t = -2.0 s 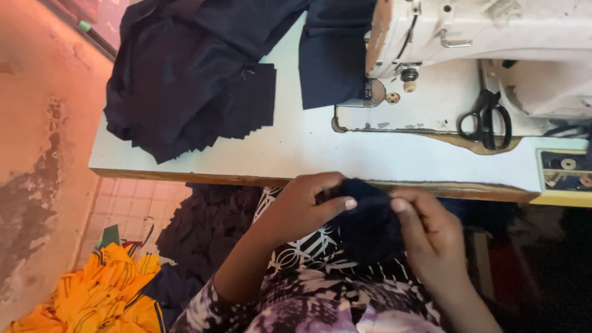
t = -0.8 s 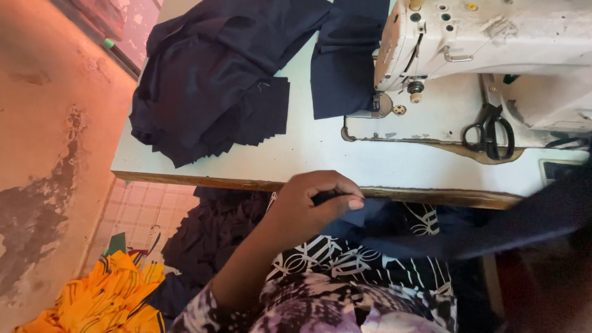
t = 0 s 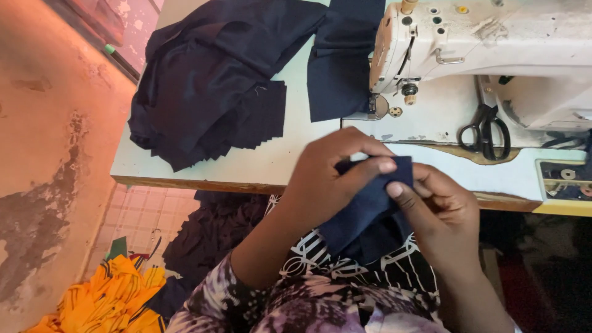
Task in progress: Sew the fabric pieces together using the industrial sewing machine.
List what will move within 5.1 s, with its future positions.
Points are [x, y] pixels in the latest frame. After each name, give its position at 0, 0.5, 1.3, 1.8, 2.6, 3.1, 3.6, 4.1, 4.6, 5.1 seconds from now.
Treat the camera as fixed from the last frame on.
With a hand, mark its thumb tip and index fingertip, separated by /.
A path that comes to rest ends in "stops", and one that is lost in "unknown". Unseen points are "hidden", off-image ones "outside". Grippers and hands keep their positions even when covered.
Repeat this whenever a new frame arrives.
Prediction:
navy fabric strip: [370, 215] [326, 177] [336, 175] [337, 164] [337, 157] [340, 163] [337, 143] [340, 132] [339, 123] [331, 90]
left hand: [391, 162]/[392, 160] [342, 76]/[349, 87] [378, 143]/[366, 114] [369, 155]/[367, 123] [342, 249]/[336, 214] [349, 237]/[344, 237] [360, 187]/[359, 182] [358, 187]/[355, 183] [346, 183]/[357, 173] [350, 135]/[362, 115]
right hand: [390, 187]/[386, 168] [329, 222]/[323, 212] [334, 217]/[329, 214] [337, 214]/[329, 212] [332, 219]/[329, 217] [343, 228]/[333, 221] [340, 208]/[329, 212] [345, 201]/[330, 206] [360, 194]/[363, 174] [365, 138]/[363, 117]

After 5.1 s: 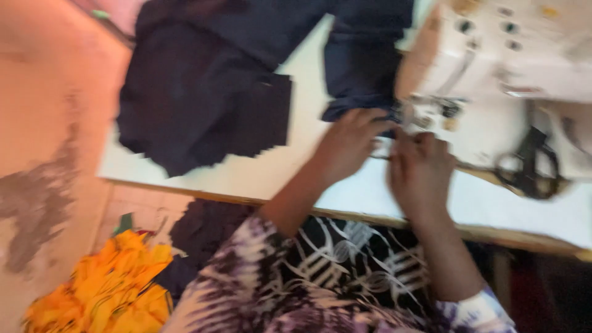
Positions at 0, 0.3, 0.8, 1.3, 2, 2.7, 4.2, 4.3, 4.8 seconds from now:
navy fabric strip: [363, 100] [337, 85] [379, 79] stops
navy fabric strip: hidden hidden [214, 68] [370, 260] [363, 276] [474, 280] [339, 209] [337, 203] [354, 200]
left hand: [377, 144]/[395, 124] [338, 108]/[337, 104] [214, 82]/[216, 95] [358, 213]/[364, 178] [380, 210]/[339, 228] [361, 280]/[374, 279] [343, 101]/[345, 107] [366, 84]/[375, 91] [393, 137]/[391, 135]
right hand: [396, 153]/[397, 128] [402, 158]/[402, 138] [399, 165]/[399, 144] [401, 202]/[394, 216] [388, 246]/[392, 236] outside [337, 269]/[376, 289] [339, 249]/[332, 254] [351, 238]/[344, 229]

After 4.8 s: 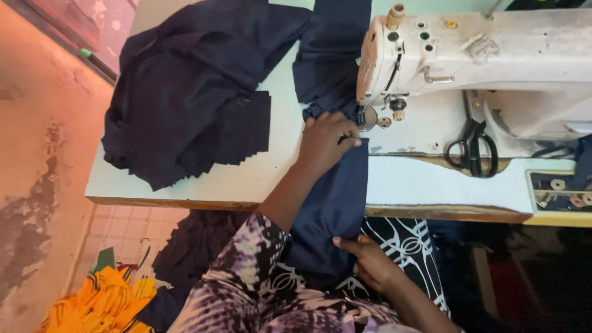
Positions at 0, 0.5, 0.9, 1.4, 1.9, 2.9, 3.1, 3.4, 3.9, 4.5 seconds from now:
navy fabric strip: [331, 203] [333, 200] [328, 204] [330, 193] [331, 179] [332, 164] [333, 173] [332, 181] [332, 186] [322, 179]
left hand: [359, 141]/[356, 140] [349, 135]/[354, 140] [363, 162]/[354, 133] [370, 155]/[362, 123] [356, 165]/[353, 137] [323, 232]/[308, 235] [325, 237]/[321, 243] [334, 250]/[330, 249] [314, 233]/[298, 238] [345, 216]/[348, 192]
right hand: [333, 240]/[326, 233] [329, 237]/[325, 228] [329, 234]/[324, 225] [332, 226]/[325, 220] [336, 218]/[330, 209] [344, 218]/[335, 228] [354, 216]/[338, 222] [350, 229]/[352, 230] [348, 247]/[343, 225] [328, 254]/[331, 262]

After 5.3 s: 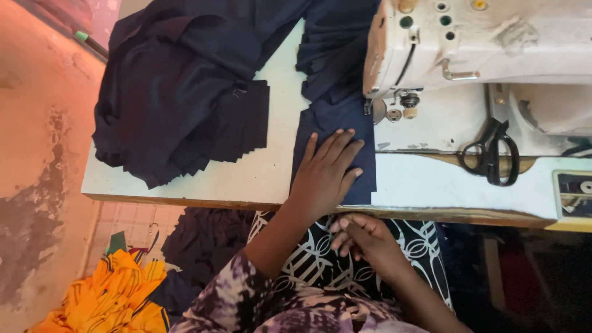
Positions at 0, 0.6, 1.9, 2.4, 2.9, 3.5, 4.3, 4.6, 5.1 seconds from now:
navy fabric strip: [333, 48] [333, 48] outside outside stops
navy fabric strip: [338, 148] [331, 88] [365, 75] [346, 76] stops
navy fabric strip: hidden hidden hidden hidden hidden [184, 88] [369, 250] [379, 263] [387, 242]
black-handled scissors: [494, 135] [504, 140] [523, 136] [521, 130] [503, 156] [543, 150] stops
left hand: [359, 170]/[362, 144] [360, 89]/[360, 64] [385, 30]/outside [272, 63]/[269, 53] [201, 144]/[188, 139] [171, 90]/[172, 115] [235, 142]/[229, 149] [232, 141]/[229, 146] [242, 145]/[251, 145]
right hand: [343, 218]/[331, 231] [475, 178]/[500, 148] [505, 172]/[523, 146] [494, 166]/[519, 129] [484, 178]/[492, 149] [453, 184]/[468, 155] [391, 201]/[375, 209] [407, 204]/[398, 223] [422, 246]/[440, 213]

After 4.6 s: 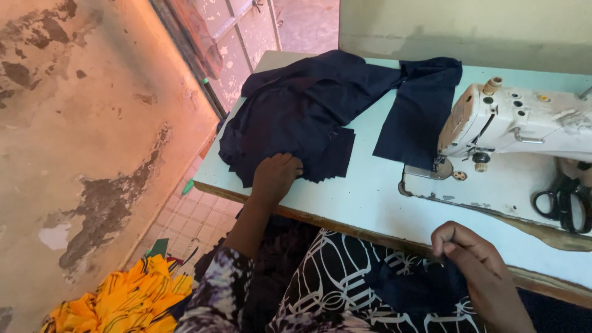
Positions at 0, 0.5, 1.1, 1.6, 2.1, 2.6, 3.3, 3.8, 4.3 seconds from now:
navy fabric strip: [416, 287] [425, 271] [410, 294] [396, 300] [423, 286] [431, 295] [479, 328] [402, 317] [396, 314]
navy fabric strip: hidden [331, 131] [345, 142] [326, 131] [336, 142] [339, 157] [399, 227] [396, 219] [400, 230]
left hand: [301, 168]/[298, 171] [319, 164]/[324, 167] [357, 194]/[356, 195] [318, 166]/[311, 170] [327, 187]/[327, 174] [335, 189]/[312, 175] [415, 215]/[423, 212] [392, 164]/[393, 156] [413, 195]/[385, 207]
right hand: [448, 237]/[438, 253] [458, 283]/[477, 250] [452, 243]/[422, 265] outside/[385, 305] [466, 284]/[458, 274] [480, 295]/[469, 281] [495, 302]/[479, 302] [395, 275]/[380, 283] [402, 275]/[384, 279]

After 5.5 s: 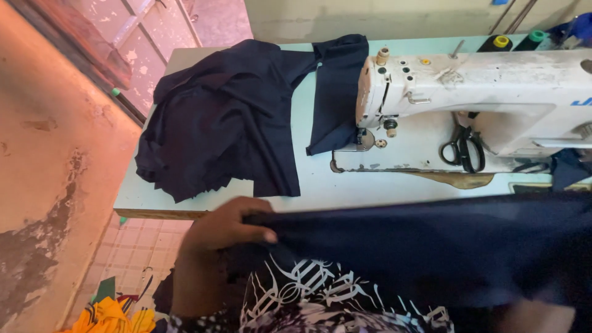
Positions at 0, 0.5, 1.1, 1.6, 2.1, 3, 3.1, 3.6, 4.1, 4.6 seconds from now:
navy fabric strip: hidden hidden [350, 244] [362, 225] [329, 191] [335, 203] [334, 203] [334, 197] [332, 182] [332, 186]
navy fabric strip: [416, 248] [407, 208] [350, 234] [362, 220] [324, 184] [335, 200] [334, 201] [334, 195] [332, 181] [332, 184]
left hand: [277, 239]/[279, 229] [263, 154]/[263, 150] [355, 175]/[359, 178] [367, 186]/[364, 188] [294, 139]/[299, 133] [351, 134]/[354, 131] [353, 144]/[356, 133] [370, 155]/[360, 131] [354, 175]/[350, 149] [341, 146]/[346, 124]

